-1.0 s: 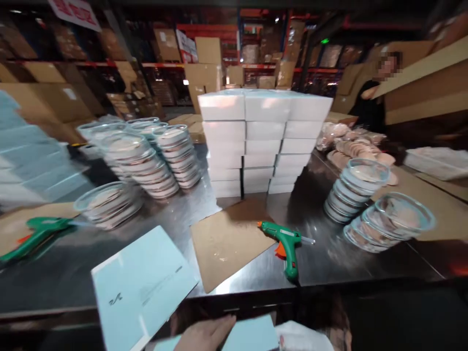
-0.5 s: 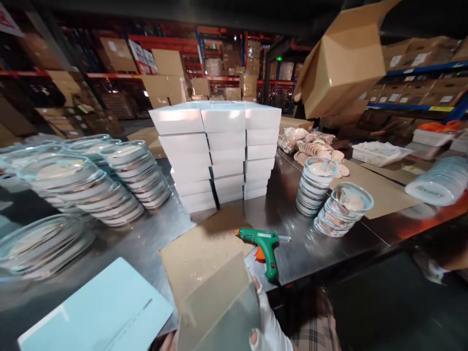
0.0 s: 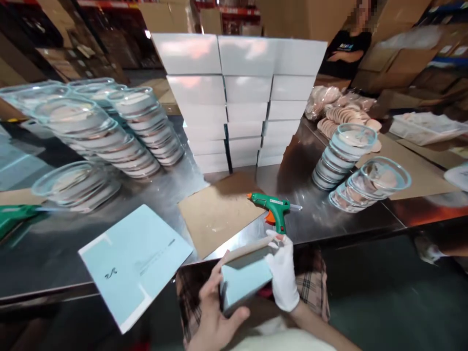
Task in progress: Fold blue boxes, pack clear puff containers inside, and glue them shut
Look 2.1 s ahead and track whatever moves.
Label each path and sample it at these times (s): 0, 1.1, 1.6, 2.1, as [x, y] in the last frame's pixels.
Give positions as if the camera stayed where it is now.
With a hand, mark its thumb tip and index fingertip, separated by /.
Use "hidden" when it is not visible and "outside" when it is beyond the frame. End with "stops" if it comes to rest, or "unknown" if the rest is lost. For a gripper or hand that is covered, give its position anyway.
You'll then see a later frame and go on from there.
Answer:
green hot glue gun: [275, 209] [287, 252] [277, 249] hidden
right hand: [265, 251]/[271, 235] [274, 257]/[275, 249] [276, 256]/[278, 258] unknown

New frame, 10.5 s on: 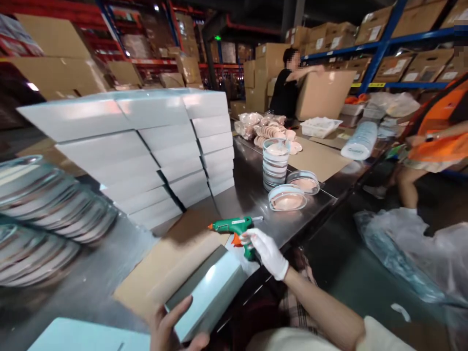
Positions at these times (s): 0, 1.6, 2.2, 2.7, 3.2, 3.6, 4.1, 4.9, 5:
light blue cardboard box: hidden [202, 344] [199, 345] [226, 310] [219, 312] [188, 341] [227, 322] [216, 335] [210, 331]
green hot glue gun: [238, 231] [238, 223] [260, 213] [244, 289] [258, 253] [240, 218] stops
right hand: [249, 235]/[242, 237] [239, 238]/[237, 236] [259, 226]/[258, 222] [242, 302]/[244, 297] [257, 271]/[262, 265] [238, 218]/[240, 228] [222, 265]/[219, 265] [235, 293]/[215, 295] [218, 284]/[205, 262]

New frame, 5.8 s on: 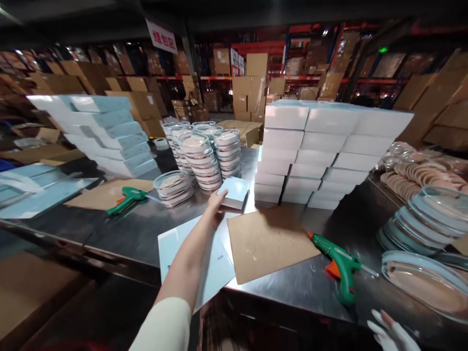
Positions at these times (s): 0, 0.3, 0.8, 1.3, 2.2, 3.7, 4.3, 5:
green hot glue gun: [340, 263] [340, 263] [340, 263] [339, 259] [352, 260] [354, 260] [358, 261] [348, 261]
brown cardboard sheet: [267, 241] [267, 241] [267, 241] [267, 241] [272, 261] [263, 244] [270, 245] [265, 248]
left hand: [229, 189]/[222, 187] [244, 190]/[243, 188] [253, 227]/[250, 218] [261, 296]/[260, 272] [304, 310]/[299, 282] [308, 281]/[314, 277] [299, 282]/[292, 279] [301, 295]/[295, 273]

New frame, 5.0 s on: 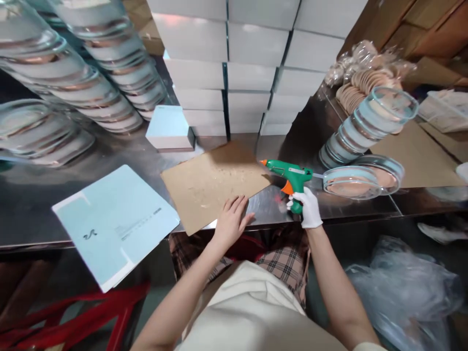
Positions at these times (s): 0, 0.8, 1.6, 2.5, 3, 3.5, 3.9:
green hot glue gun: [292, 177] [277, 178] stops
light blue cardboard box: [116, 223] [121, 213] [90, 223] [215, 255] [223, 271] [240, 239] [247, 245]
left hand: [252, 213]/[248, 198] [119, 215]/[77, 223] [48, 240]/[45, 239] [189, 259]/[200, 260] [215, 303]/[218, 241] [229, 262]/[219, 233] [237, 268]/[225, 240]
right hand: [292, 193]/[298, 192] [291, 184]/[295, 184] [271, 206]/[269, 200] [256, 246]/[249, 237] [257, 297]/[235, 270] [255, 251]/[272, 216] [270, 233]/[274, 220]

